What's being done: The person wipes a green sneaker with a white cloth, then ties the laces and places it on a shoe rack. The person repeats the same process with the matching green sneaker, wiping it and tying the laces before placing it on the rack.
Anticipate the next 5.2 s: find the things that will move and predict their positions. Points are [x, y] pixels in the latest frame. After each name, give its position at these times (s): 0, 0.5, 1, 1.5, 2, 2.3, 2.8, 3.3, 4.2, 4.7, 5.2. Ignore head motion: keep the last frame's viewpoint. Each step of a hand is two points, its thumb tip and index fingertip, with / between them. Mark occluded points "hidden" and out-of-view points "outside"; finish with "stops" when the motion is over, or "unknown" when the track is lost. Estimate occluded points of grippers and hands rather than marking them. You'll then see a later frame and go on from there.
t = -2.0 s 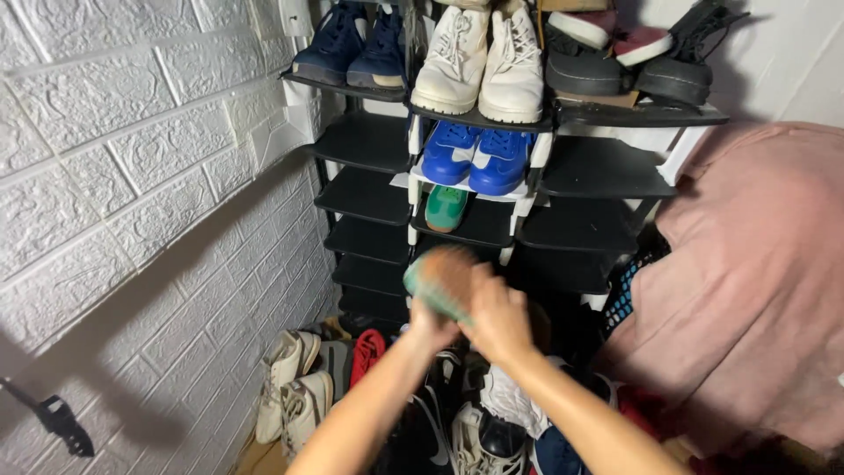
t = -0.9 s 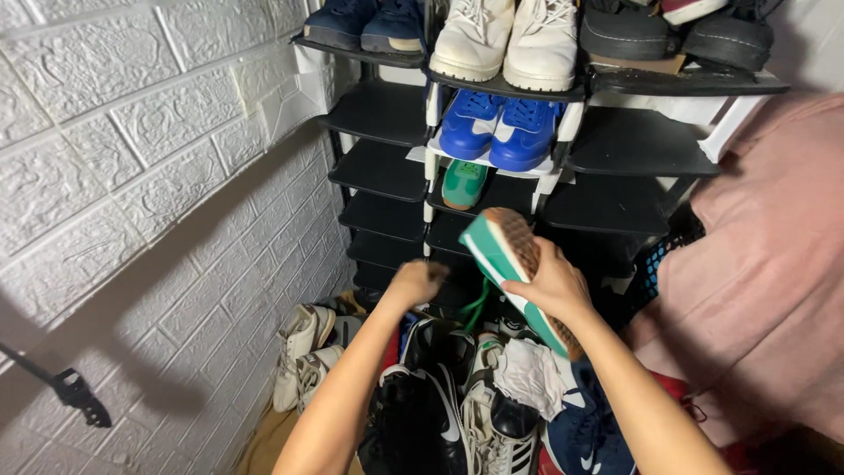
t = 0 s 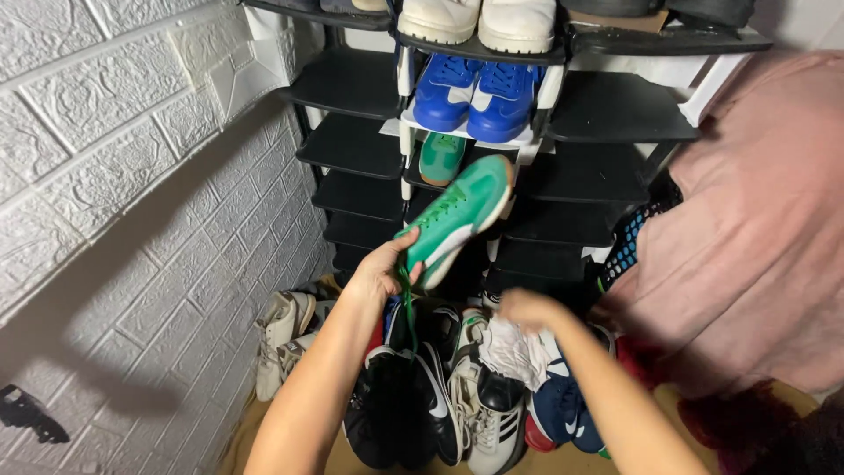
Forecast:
green sneaker: [456, 220] [424, 193] [469, 201] [487, 153] [513, 153] [535, 170] [533, 101] [495, 137] [490, 173] [501, 195] [489, 196]
white cloth: [514, 352] [510, 349] [549, 216] [511, 234] [664, 307] [740, 39] [729, 105] [666, 210] [688, 207] [713, 221] outside
left hand: [421, 229]/[424, 236] [387, 207]/[400, 212] [423, 214]/[446, 229] [451, 193]/[496, 195] [441, 219]/[510, 200] [465, 188]/[536, 171] [453, 158]/[511, 139] [489, 174]/[495, 166] [500, 205]/[497, 195] [527, 249]/[531, 243] [532, 237]/[545, 216]
right hand: [500, 319]/[509, 314] [500, 356]/[512, 331] [566, 203]/[561, 201] [489, 223]/[471, 208] [523, 245]/[510, 228] [618, 92]/[619, 48] [629, 115]/[641, 70] [609, 193]/[614, 168] [619, 185]/[616, 174] [570, 196]/[566, 171] [520, 207]/[528, 182]

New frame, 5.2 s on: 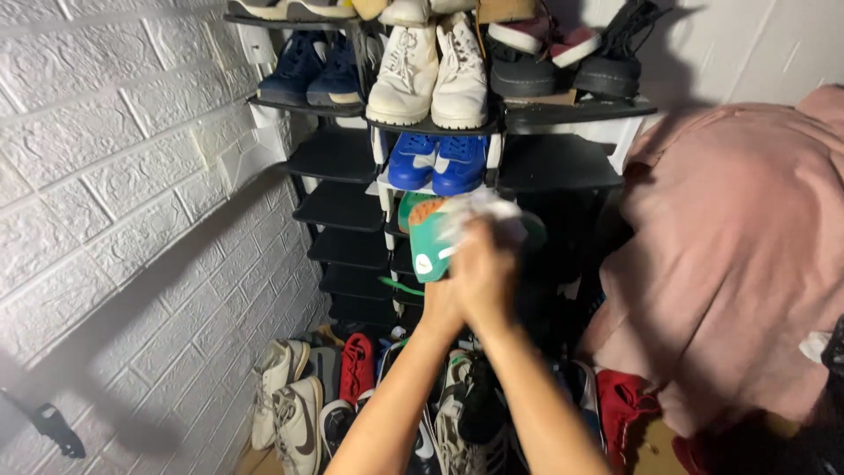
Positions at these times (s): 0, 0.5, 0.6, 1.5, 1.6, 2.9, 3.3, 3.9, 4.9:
green sneaker: [442, 237] [421, 222] [425, 231] [442, 207] [426, 201] [464, 197] [406, 193] [396, 199] [408, 236]
white cloth: [477, 215] [543, 225] [486, 207] [494, 190] [541, 211] [459, 165] [480, 225] [539, 232] [529, 215]
left hand: [481, 270]/[489, 252] [439, 250]/[436, 251] [455, 258]/[453, 252] [451, 230]/[449, 224] [436, 224]/[435, 216] [436, 222]/[459, 216] [393, 226]/[412, 213] [394, 213]/[419, 212] [441, 235]/[460, 224]
right hand: [459, 243]/[462, 222] [558, 212]/[553, 215] [482, 218]/[483, 209] [507, 204]/[497, 193] [548, 215]/[542, 202] [476, 193]/[465, 148] [493, 237]/[489, 221] [538, 234]/[539, 219] [522, 219]/[514, 206]

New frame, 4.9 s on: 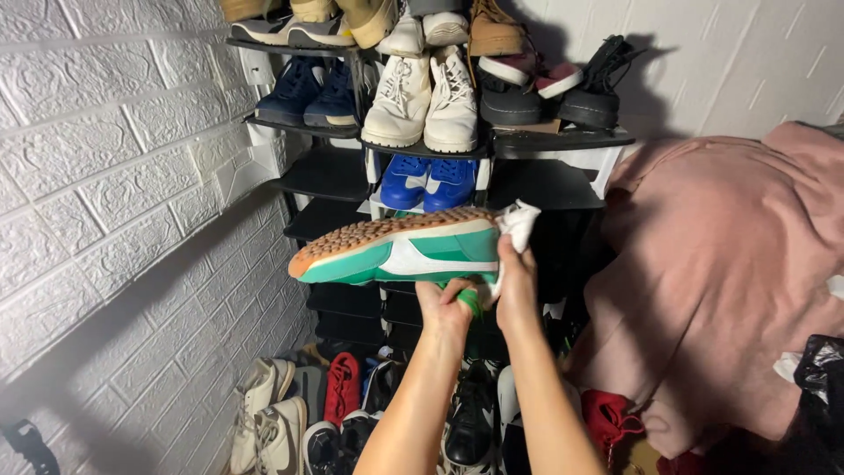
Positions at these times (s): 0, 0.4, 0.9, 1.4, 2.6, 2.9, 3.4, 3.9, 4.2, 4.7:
green sneaker: [400, 251] [411, 230] [482, 187] [443, 179] [429, 274] [418, 269] [440, 280] [411, 299] [456, 259] [424, 251]
white cloth: [514, 234] [498, 226] [529, 210] [467, 250] [438, 257] [437, 267] [422, 259] [421, 277] [486, 235] [447, 213]
left hand: [431, 251]/[450, 241] [418, 243]/[450, 238] [430, 229]/[467, 215] [409, 228]/[452, 211] [475, 272]/[454, 248] [451, 273]/[440, 241] [457, 308]/[465, 278] [455, 302]/[459, 279] [420, 252]/[442, 259] [399, 264]/[423, 255]
right hand: [508, 237]/[501, 225] [490, 238]/[491, 229] [532, 193]/[545, 167] [475, 270]/[470, 244] [453, 280]/[435, 255] [456, 272]/[438, 269] [434, 275]/[413, 271] [454, 282]/[430, 274] [510, 263]/[494, 237] [473, 245]/[452, 218]

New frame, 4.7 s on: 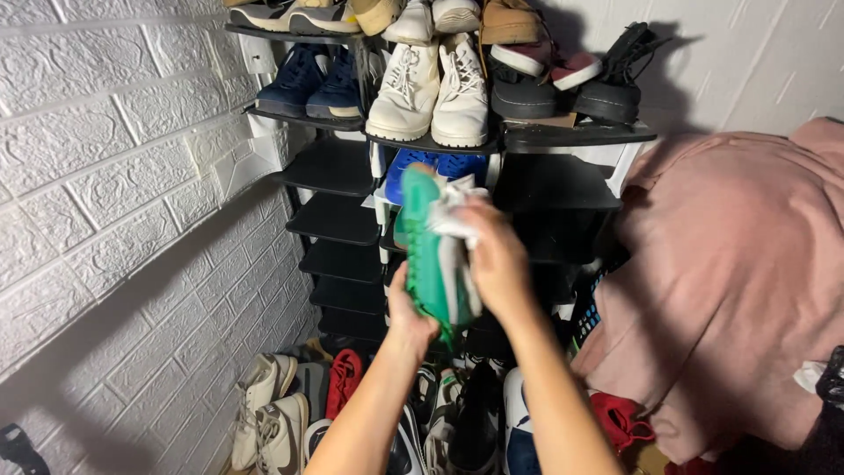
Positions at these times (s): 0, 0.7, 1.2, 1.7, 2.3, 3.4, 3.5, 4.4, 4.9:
green sneaker: [431, 251] [422, 197] [453, 317] [450, 293] [437, 289] [438, 287] [434, 287] [438, 288] [443, 287]
white cloth: [456, 214] [457, 377] [484, 413] stops
left hand: [405, 264]/[430, 254] [379, 217]/[411, 213] [451, 291]/[439, 299] [463, 296]/[449, 275] [431, 270]/[421, 246] [445, 266]/[437, 263] [448, 278]/[441, 268] [432, 264]/[428, 265] [419, 256]/[422, 261]
right hand: [482, 246]/[461, 219] [479, 372]/[465, 363] [528, 285]/[511, 283] [447, 307]/[474, 248] [441, 284]/[470, 254] [455, 261]/[452, 257] [457, 255]/[449, 249] [463, 246]/[456, 256] [470, 251]/[462, 255]

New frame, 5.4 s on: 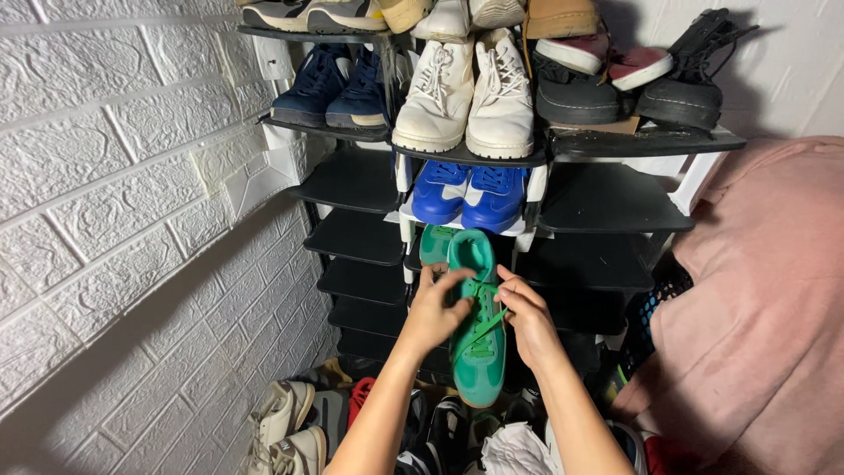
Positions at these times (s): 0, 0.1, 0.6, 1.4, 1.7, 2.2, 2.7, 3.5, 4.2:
left hand: [470, 297]/[469, 271] [473, 303]/[476, 277] [477, 298]/[480, 286] [472, 286]/[469, 280] [475, 285]/[470, 276] [482, 286]/[452, 292] [459, 285]/[460, 290] [467, 290]/[465, 287] [462, 286]/[465, 297]
right hand: [504, 291]/[500, 300] [506, 293]/[500, 301] [513, 282]/[500, 273] [483, 300]/[492, 289] [473, 305]/[491, 292] [480, 296]/[487, 290] [494, 289]/[499, 286] [501, 275]/[505, 274] [503, 270]/[501, 282]

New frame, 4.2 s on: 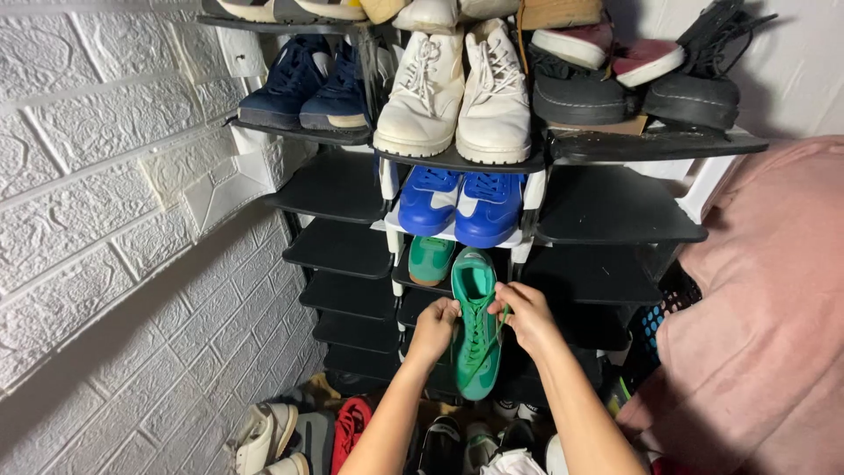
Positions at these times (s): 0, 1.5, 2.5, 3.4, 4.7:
left hand: [455, 300]/[459, 312] [465, 284]/[473, 281] [483, 257]/[478, 259] [493, 273]/[484, 270] [483, 264]/[483, 263]
right hand: [499, 284]/[498, 296] [487, 286]/[482, 276] [502, 252]/[508, 252] [493, 264]/[498, 256] [494, 264]/[499, 258]

